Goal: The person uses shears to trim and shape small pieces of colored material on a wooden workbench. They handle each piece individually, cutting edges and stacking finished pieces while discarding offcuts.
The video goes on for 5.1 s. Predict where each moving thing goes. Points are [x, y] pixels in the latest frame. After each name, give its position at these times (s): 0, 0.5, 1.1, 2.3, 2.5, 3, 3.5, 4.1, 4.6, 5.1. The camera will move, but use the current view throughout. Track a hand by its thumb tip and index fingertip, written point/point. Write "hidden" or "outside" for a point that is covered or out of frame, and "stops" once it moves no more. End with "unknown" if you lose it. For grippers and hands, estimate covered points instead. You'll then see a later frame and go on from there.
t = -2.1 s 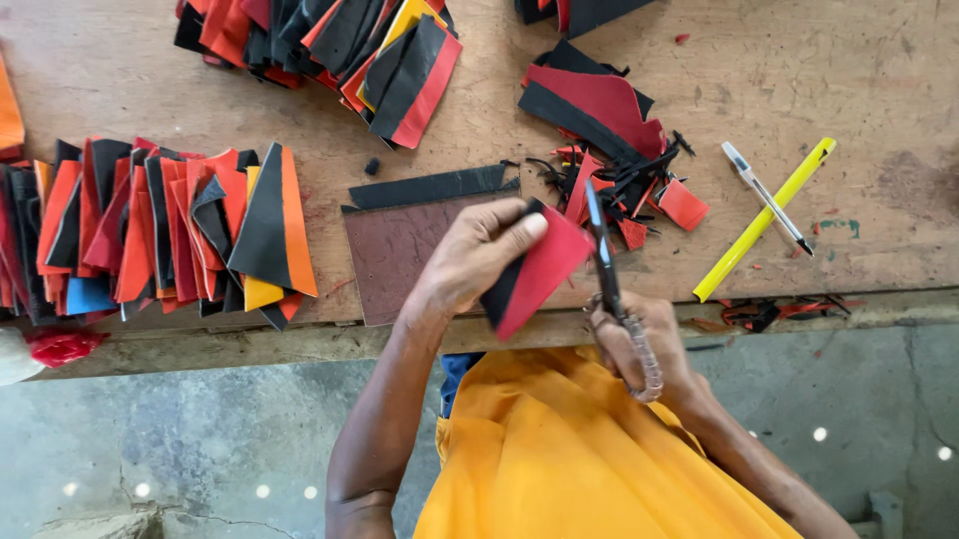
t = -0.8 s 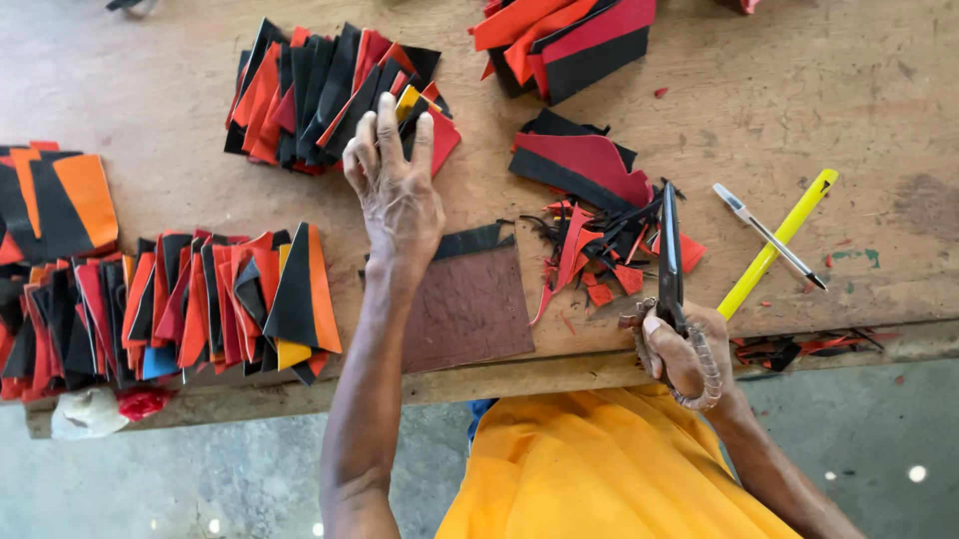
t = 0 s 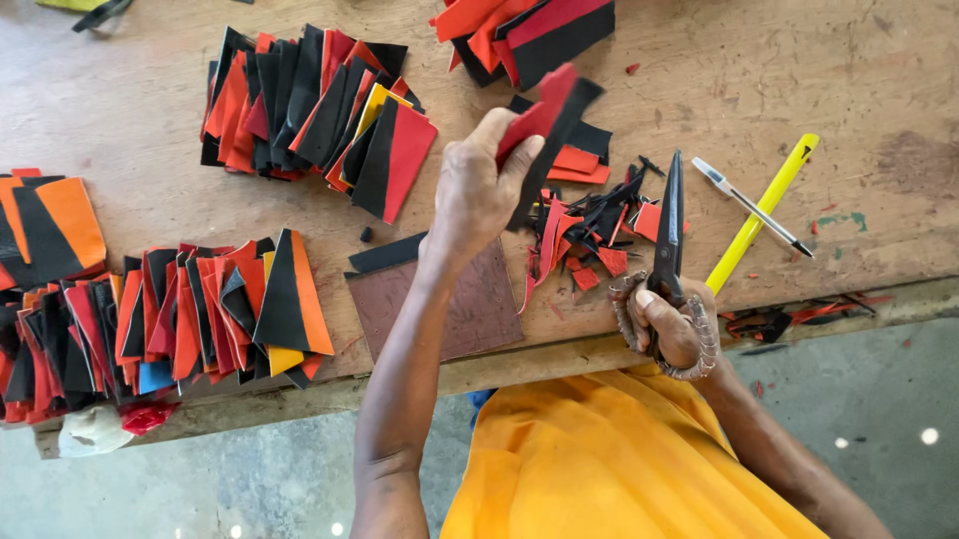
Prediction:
black shears with wrapped handles: [667, 273] [652, 308] [599, 336] [588, 342] [590, 343] [591, 344] [590, 343] [596, 343] [608, 327] [600, 329]
crimson leather piece with black strip: [545, 135] [524, 213] [516, 277] [514, 292] [513, 293] [514, 296] [511, 300] [523, 310] [504, 185] [507, 204]
left hand: [537, 142]/[525, 134] [531, 196]/[534, 188] [533, 271]/[539, 259] [535, 290]/[544, 273] [534, 290]/[542, 275] [534, 293]/[544, 278] [534, 290]/[543, 284] [548, 307]/[551, 301] [454, 227]/[451, 198] [520, 259]/[498, 215]
right hand: [643, 293]/[646, 317] [633, 330]/[632, 345] [599, 383]/[609, 375] [583, 378]/[596, 375] [584, 376]/[601, 374] [593, 373]/[598, 382] [594, 376]/[597, 381] [598, 367]/[593, 370] [594, 349]/[598, 360] [597, 367]/[600, 360]

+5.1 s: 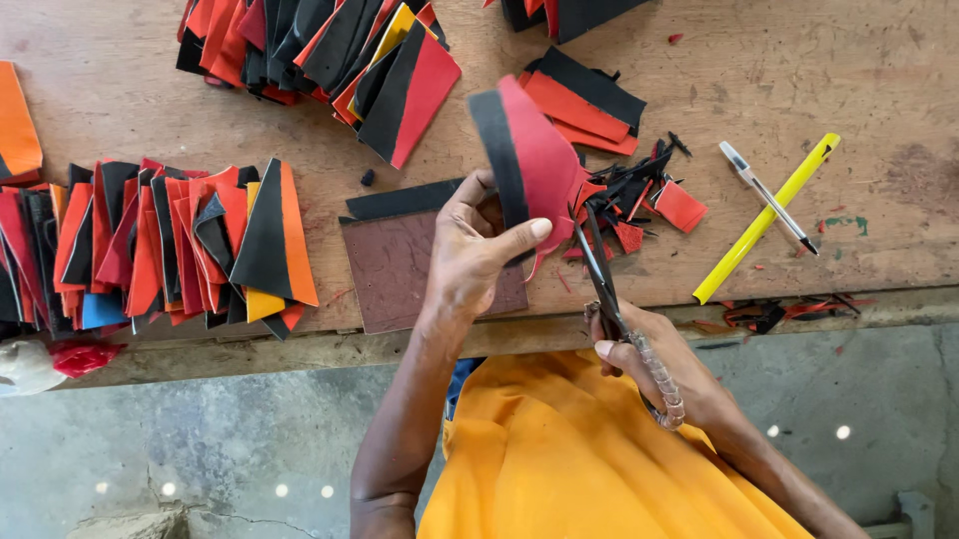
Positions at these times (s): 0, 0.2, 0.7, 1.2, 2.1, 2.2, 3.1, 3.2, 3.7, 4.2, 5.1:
black shears with wrapped handles: [611, 310] [606, 310] [602, 307] [606, 309] [605, 308] [604, 308] [609, 300] [610, 300] [613, 296] stops
crimson leather piece with black strip: [529, 168] [529, 178] [534, 175] [541, 178] [546, 185] [546, 180] [559, 194] [559, 195] [570, 201] [574, 204] [573, 237]
left hand: [548, 226]/[526, 176] [558, 230]/[530, 172] [572, 243]/[540, 181] [575, 247]/[542, 181] [579, 250]/[546, 171] [576, 251]/[554, 179] [591, 270]/[567, 197] [591, 271]/[567, 195] [583, 250]/[568, 190] [591, 258]/[574, 192] [587, 251]/[570, 184]
right hand: [605, 348]/[607, 342] [596, 346]/[603, 341] [590, 338]/[603, 340] [595, 334]/[592, 335] [594, 333]/[590, 338] [595, 334]/[595, 339] [603, 326]/[595, 327] [603, 327]/[595, 327] [605, 330]/[598, 327] [605, 318]/[601, 319] [594, 317]/[599, 314]

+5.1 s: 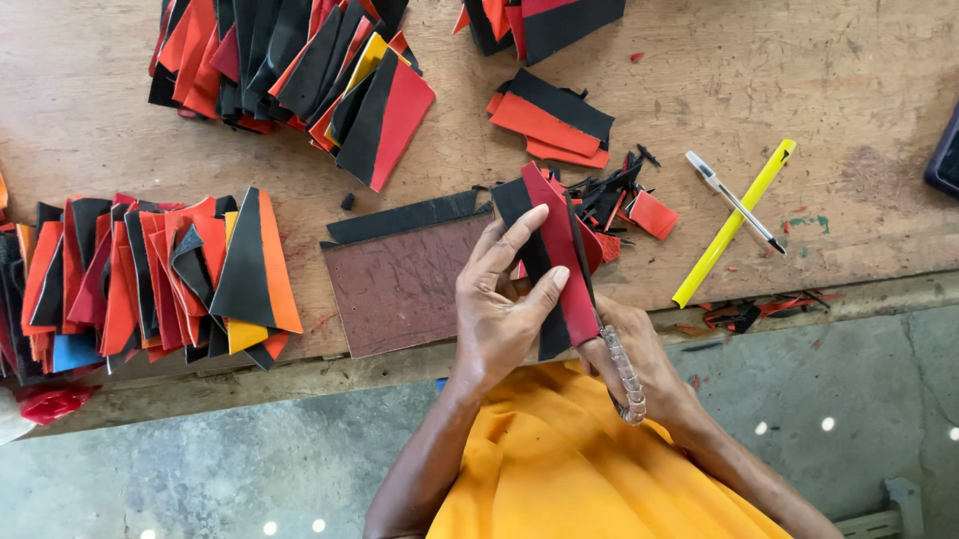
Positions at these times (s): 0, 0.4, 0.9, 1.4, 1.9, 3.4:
black shears with wrapped handles: [596, 308] [596, 312] [596, 310] [605, 308] [625, 308] [597, 315]
crimson leather piece with black strip: [550, 259] [549, 262] [549, 262] [564, 277] [519, 244] [541, 254]
left hand: [564, 273]/[544, 208] [569, 278]/[548, 212] [565, 279]/[542, 214] [578, 295]/[560, 228] [537, 242]/[539, 221] [565, 252]/[566, 257]
right hand: [575, 335]/[579, 331] [585, 344]/[584, 341] [571, 330]/[583, 347] [580, 324]/[584, 336] [603, 342]/[604, 342] [586, 350]/[594, 350]

